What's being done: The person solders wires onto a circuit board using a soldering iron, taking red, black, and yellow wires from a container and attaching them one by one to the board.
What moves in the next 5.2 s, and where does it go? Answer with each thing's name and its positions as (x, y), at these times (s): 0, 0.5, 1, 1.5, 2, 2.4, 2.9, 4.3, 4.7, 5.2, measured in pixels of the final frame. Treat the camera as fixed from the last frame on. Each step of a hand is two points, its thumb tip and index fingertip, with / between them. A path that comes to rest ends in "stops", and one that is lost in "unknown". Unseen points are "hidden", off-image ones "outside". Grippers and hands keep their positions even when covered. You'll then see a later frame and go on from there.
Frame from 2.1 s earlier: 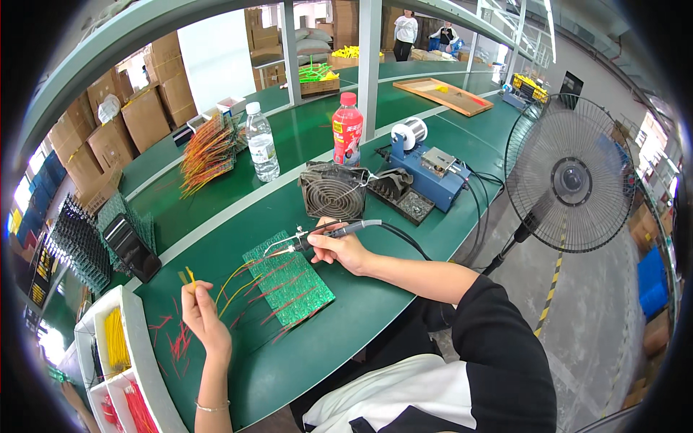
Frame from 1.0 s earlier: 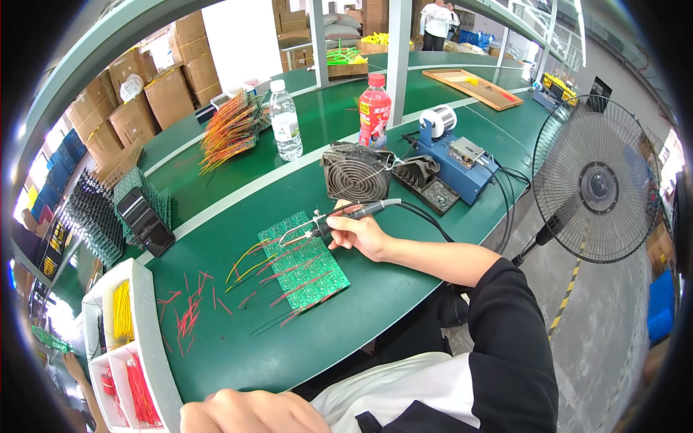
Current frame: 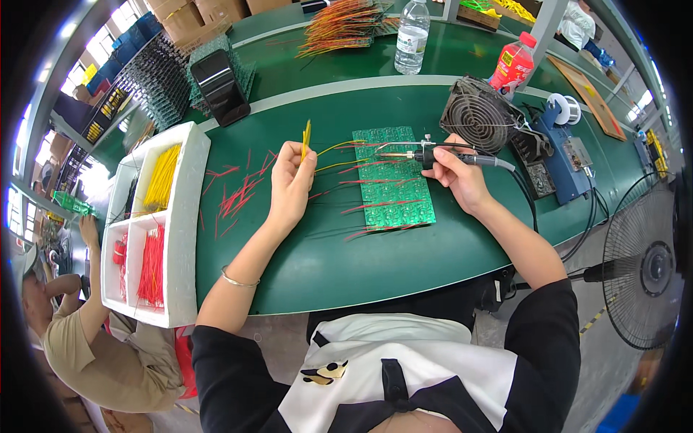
soldering iron: (442, 157) (438, 156) (439, 155) (438, 155) (519, 164) (522, 175) (513, 178) (445, 185) (444, 187) (450, 182)
small bunch of yellow wires: (306, 141) (307, 138) (302, 137) (300, 136) (303, 135) (319, 149) (347, 161) (349, 169) stops
left hand: (313, 154)/(311, 158) (313, 152)/(310, 156) (308, 149)/(306, 155) (306, 150)/(304, 155) (309, 150)/(308, 154) (336, 169)/(332, 170) (342, 175)/(347, 166) (345, 183)/(347, 176) stops
right hand: (438, 150)/(444, 157) (438, 150)/(445, 157) (439, 149)/(445, 155) (439, 150)/(445, 156) (517, 159)/(519, 164) (519, 172)/(520, 177) (507, 175)/(511, 178) (445, 179)/(453, 184) (444, 181)/(452, 185) (452, 176)/(457, 181)

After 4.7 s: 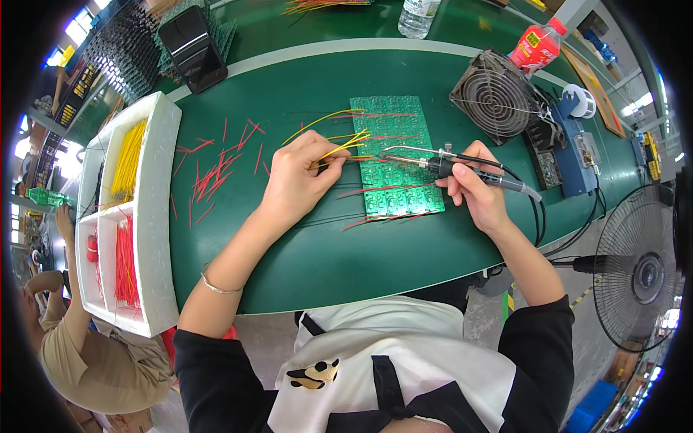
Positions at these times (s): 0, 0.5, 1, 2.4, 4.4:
soldering iron: (455, 171) (462, 167) (540, 179) (483, 200) (452, 212)
small bunch of yellow wires: (343, 145) (345, 145) (345, 143) (338, 168) (337, 175)
left hand: (338, 160)/(343, 152) (338, 159)/(343, 151) (339, 160)/(340, 153) (336, 181)/(338, 176) (332, 187)/(338, 179)
right hand: (456, 165)/(463, 170) (466, 160)/(469, 166) (546, 178)/(542, 185) (483, 200)/(486, 200) (458, 207)/(462, 215)

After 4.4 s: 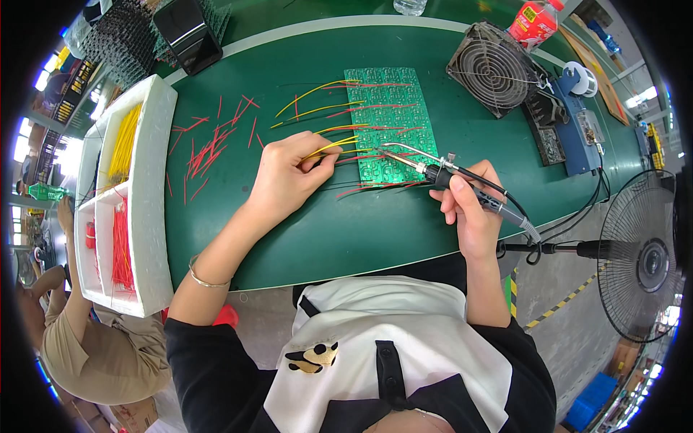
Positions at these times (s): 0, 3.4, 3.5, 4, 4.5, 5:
soldering iron: (450, 182) (481, 168) (484, 166) (530, 163) (530, 165) (460, 206)
small bunch of yellow wires: (331, 146) (339, 141) (341, 146) (325, 119) (316, 142) (332, 169)
left hand: (327, 158)/(333, 150) (333, 153)/(335, 146) (336, 153)/(337, 147) (310, 136)/(314, 120) (323, 157)/(318, 159) (337, 177)/(334, 175)
right hand: (457, 176)/(462, 186) (491, 166)/(489, 176) (496, 166)/(494, 176) (538, 165)/(529, 177) (533, 164)/(528, 170) (467, 200)/(471, 207)

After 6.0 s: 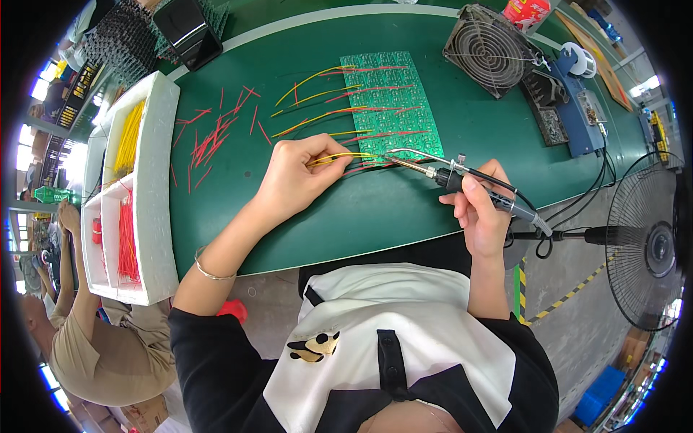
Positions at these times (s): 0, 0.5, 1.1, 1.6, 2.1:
soldering iron: (461, 183) (459, 180) (492, 171) (510, 149) (513, 147)
small bunch of yellow wires: (338, 157) (335, 156) (337, 157) (341, 140) (123, 119)
left hand: (342, 161)/(339, 160) (342, 160)/(339, 159) (342, 161)/(339, 161) (331, 146)/(336, 145) (124, 118)/(125, 118)
right hand: (468, 175)/(472, 187) (467, 174)/(471, 185) (503, 164)/(500, 175) (520, 142)/(517, 155) (521, 144)/(516, 153)

